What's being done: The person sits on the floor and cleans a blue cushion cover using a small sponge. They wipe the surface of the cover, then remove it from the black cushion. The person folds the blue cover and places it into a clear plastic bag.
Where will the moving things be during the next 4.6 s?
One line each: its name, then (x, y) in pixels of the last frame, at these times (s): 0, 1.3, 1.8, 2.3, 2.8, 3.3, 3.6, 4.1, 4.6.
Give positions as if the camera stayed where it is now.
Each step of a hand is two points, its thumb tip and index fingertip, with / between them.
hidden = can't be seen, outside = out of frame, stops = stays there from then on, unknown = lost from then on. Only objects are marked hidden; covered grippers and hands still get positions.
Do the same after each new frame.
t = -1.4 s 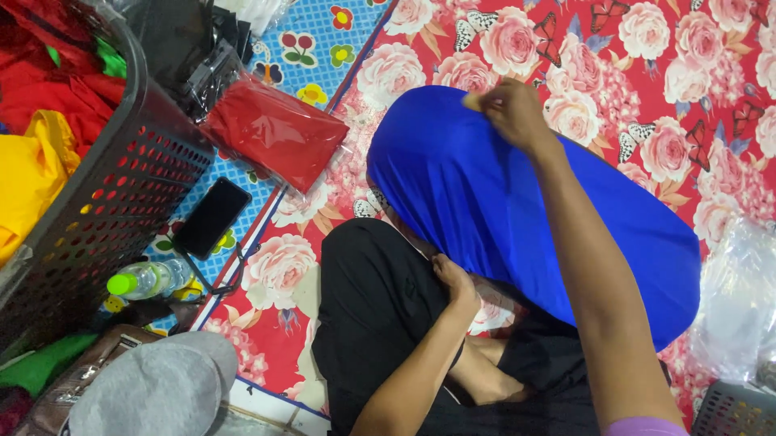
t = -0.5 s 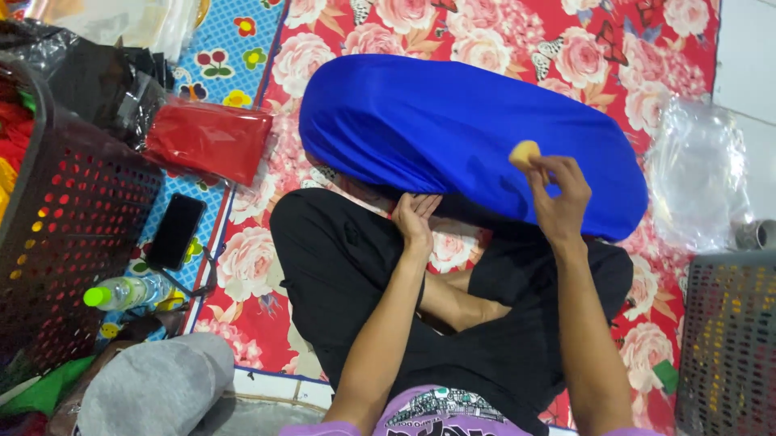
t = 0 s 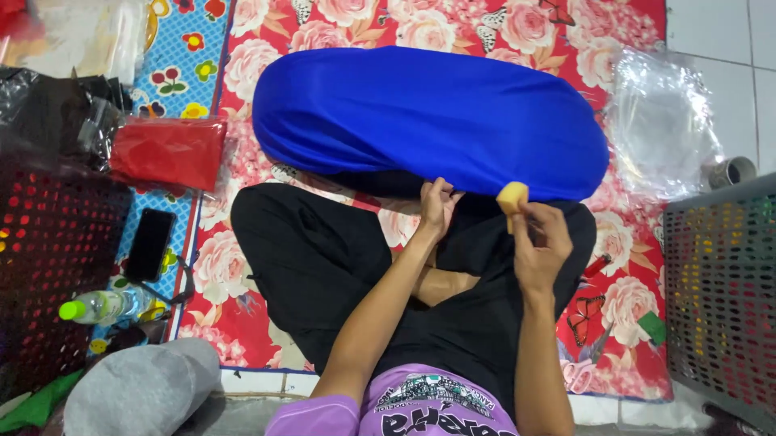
small yellow sponge: (513, 197) (431, 198) (302, 137) (394, 182) (371, 131) (456, 213) (491, 201) (538, 117) (483, 91)
blue fabric cushion cover: (430, 121) (426, 114) (418, 121) (423, 118) (432, 127) (432, 135) (434, 135) (451, 133) (451, 133)
left hand: (452, 186)/(444, 177) (424, 207)/(425, 199) (406, 188)/(403, 179) (422, 198)/(419, 193) (433, 221)/(425, 212) (429, 227)/(425, 218) (437, 227)/(430, 208) (420, 195)/(423, 187) (413, 25)/(413, 22)
right hand: (516, 211)/(522, 205) (434, 208)/(436, 202) (315, 134)/(309, 137) (407, 199)/(397, 182) (392, 140)/(385, 140) (460, 211)/(465, 214) (499, 213)/(498, 203) (533, 132)/(549, 124) (486, 109)/(492, 94)

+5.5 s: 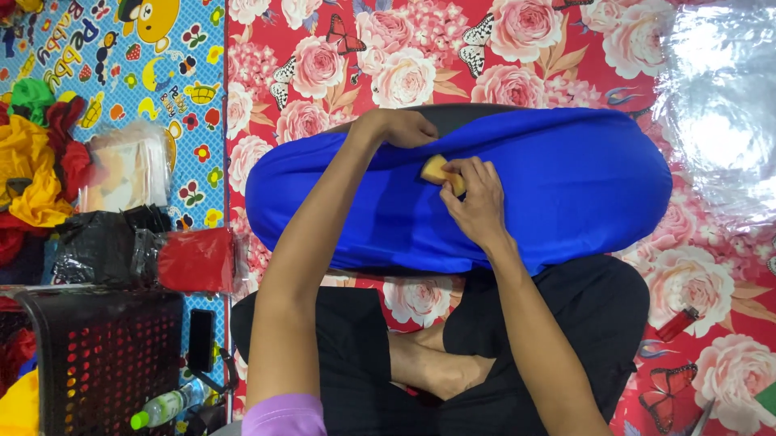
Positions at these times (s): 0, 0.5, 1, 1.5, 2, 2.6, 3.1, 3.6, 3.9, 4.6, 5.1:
small yellow sponge: (436, 171) (438, 172) (441, 175) (444, 185) (480, 164) (313, 162) (392, 92) (465, 105) (524, 121) (659, 219) (648, 297)
blue fabric cushion cover: (458, 191) (451, 195) (456, 197) (474, 216) (472, 208) (473, 199) (475, 204) (466, 199) (457, 204) (462, 208) (457, 188)
left hand: (438, 145)/(433, 144) (455, 111)/(434, 123) (479, 119)/(459, 121) (477, 89)/(468, 104) (471, 95)/(460, 118) (467, 83)/(461, 92) (460, 95)/(454, 99) (457, 79)/(469, 93) (445, 86)/(447, 106) (456, 87)/(446, 113) (463, 102)/(448, 112)
right hand: (448, 186)/(446, 173) (448, 187)/(447, 174) (451, 191)/(450, 178) (455, 200)/(452, 182) (483, 182)/(489, 171) (334, 165)/(324, 162) (407, 91)/(404, 92) (479, 116)/(467, 109) (536, 128)/(531, 121) (655, 231)/(663, 227) (647, 310)/(648, 301)

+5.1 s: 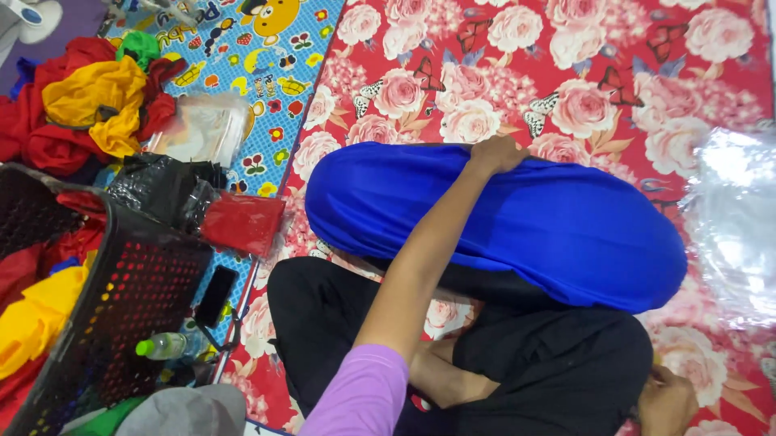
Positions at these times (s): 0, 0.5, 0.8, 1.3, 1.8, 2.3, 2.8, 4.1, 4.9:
small yellow sponge: (656, 362) hidden hidden hidden hidden hidden hidden (733, 405) (733, 405)
blue fabric cushion cover: (500, 222) (484, 226) (475, 205) (467, 190) (451, 190) (454, 178) (450, 168) (425, 194) (422, 171)
left hand: (526, 150)/(508, 157) (493, 189)/(493, 182) (402, 268)/(404, 261) (411, 263)/(414, 258) (413, 262)/(416, 256) (410, 256)/(412, 250) (409, 255)/(412, 251) (366, 218)/(382, 231) (319, 146)/(318, 153)
right hand: (653, 374)/(655, 367) (680, 267)/(664, 276) (671, 274)/(658, 281) (683, 258)/(676, 263) (692, 271)/(692, 276) (728, 244)/(728, 234) (726, 174)/(719, 167) (580, 212)/(582, 215) (565, 252)/(569, 254)

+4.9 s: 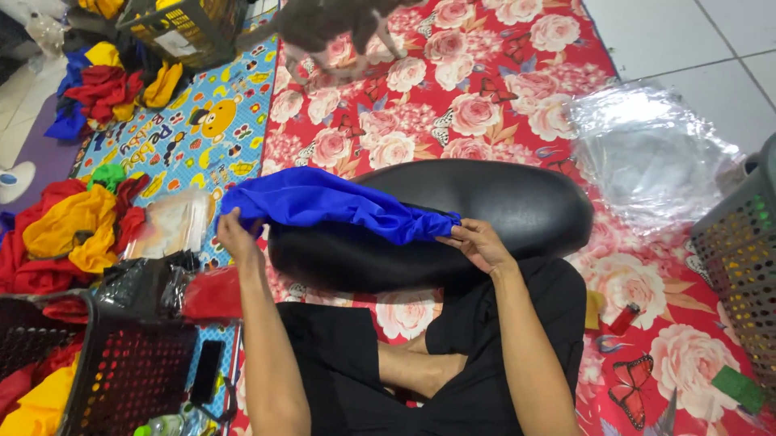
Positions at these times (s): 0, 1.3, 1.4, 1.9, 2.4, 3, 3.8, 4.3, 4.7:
blue fabric cushion cover: (333, 203) (416, 265) (414, 263) (451, 255) (447, 258) (418, 249) (413, 272) (404, 214) (402, 213)
left hand: (237, 205)/(239, 212) (213, 263)/(221, 260) (203, 264)/(208, 254) (207, 272)/(209, 248) (204, 274)/(209, 244) (206, 262)/(192, 229) (179, 269)/(177, 239) (161, 232)/(169, 205) (175, 235)/(169, 224)
right hand: (453, 229)/(456, 230) (725, 241)/(734, 231) (727, 251)/(706, 224) outside outside outside outside outside outside

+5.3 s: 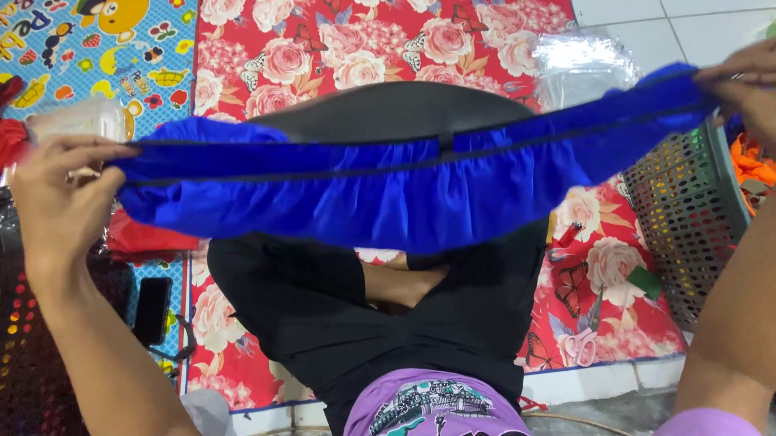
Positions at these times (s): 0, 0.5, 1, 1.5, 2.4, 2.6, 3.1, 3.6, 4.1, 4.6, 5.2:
blue fabric cushion cover: (406, 182) (392, 149) (381, 136) (385, 78) (374, 137) (375, 137) (374, 138) (363, 125) (349, 139) (337, 136) (340, 138)
left hand: (118, 174)/(126, 147) (90, 176)/(95, 155) (116, 111)/(121, 95) (120, 129)/(122, 132) (222, 207)/(214, 198) (223, 208)/(215, 198) (209, 196)/(203, 196) (182, 121)/(177, 116) (196, 193)/(202, 197) (235, 180)/(239, 185) (224, 188)/(222, 193)
right hand: (709, 79)/(705, 79) (683, 89)/(680, 94) (635, 57)/(632, 33) (639, 69)/(655, 64) (539, 174)/(544, 163) (528, 171)/(542, 156) (389, 175)/(385, 167) (387, 169)/(390, 165) (376, 171)/(379, 172) stops

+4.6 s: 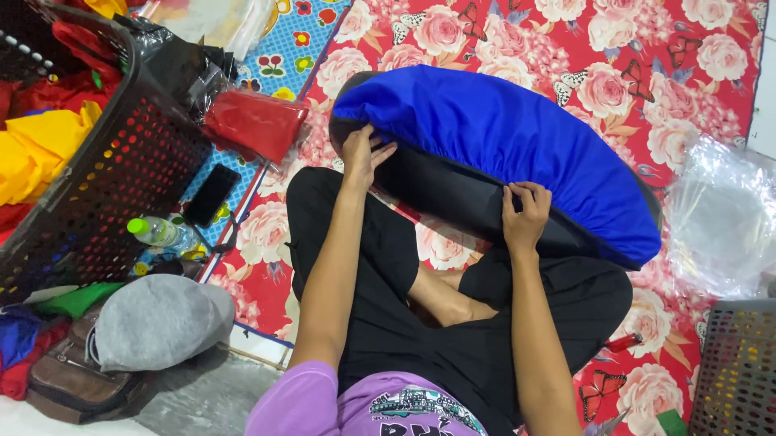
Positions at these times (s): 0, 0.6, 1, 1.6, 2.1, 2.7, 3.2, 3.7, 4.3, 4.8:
blue fabric cushion cover: (491, 133) (493, 137) (505, 140) (513, 145) (503, 144) (476, 135) (536, 144) (522, 163) (532, 166) (548, 167)
left hand: (372, 123)/(370, 128) (358, 125)/(351, 127) (342, 95)/(341, 108) (342, 108)/(339, 119) (326, 107)/(321, 116) (330, 54)/(317, 64) (603, 157)/(612, 150) (590, 212)/(595, 211) (596, 215)/(599, 215) (621, 217)/(624, 218)
right hand: (508, 186)/(509, 188) (507, 189)/(509, 192) (512, 191)/(514, 197) (511, 196)/(512, 198) (507, 196)/(501, 196) (466, 189)/(468, 183) (590, 249)/(621, 251) (585, 234)/(597, 231) (587, 235)/(595, 239) (604, 241)/(607, 233)

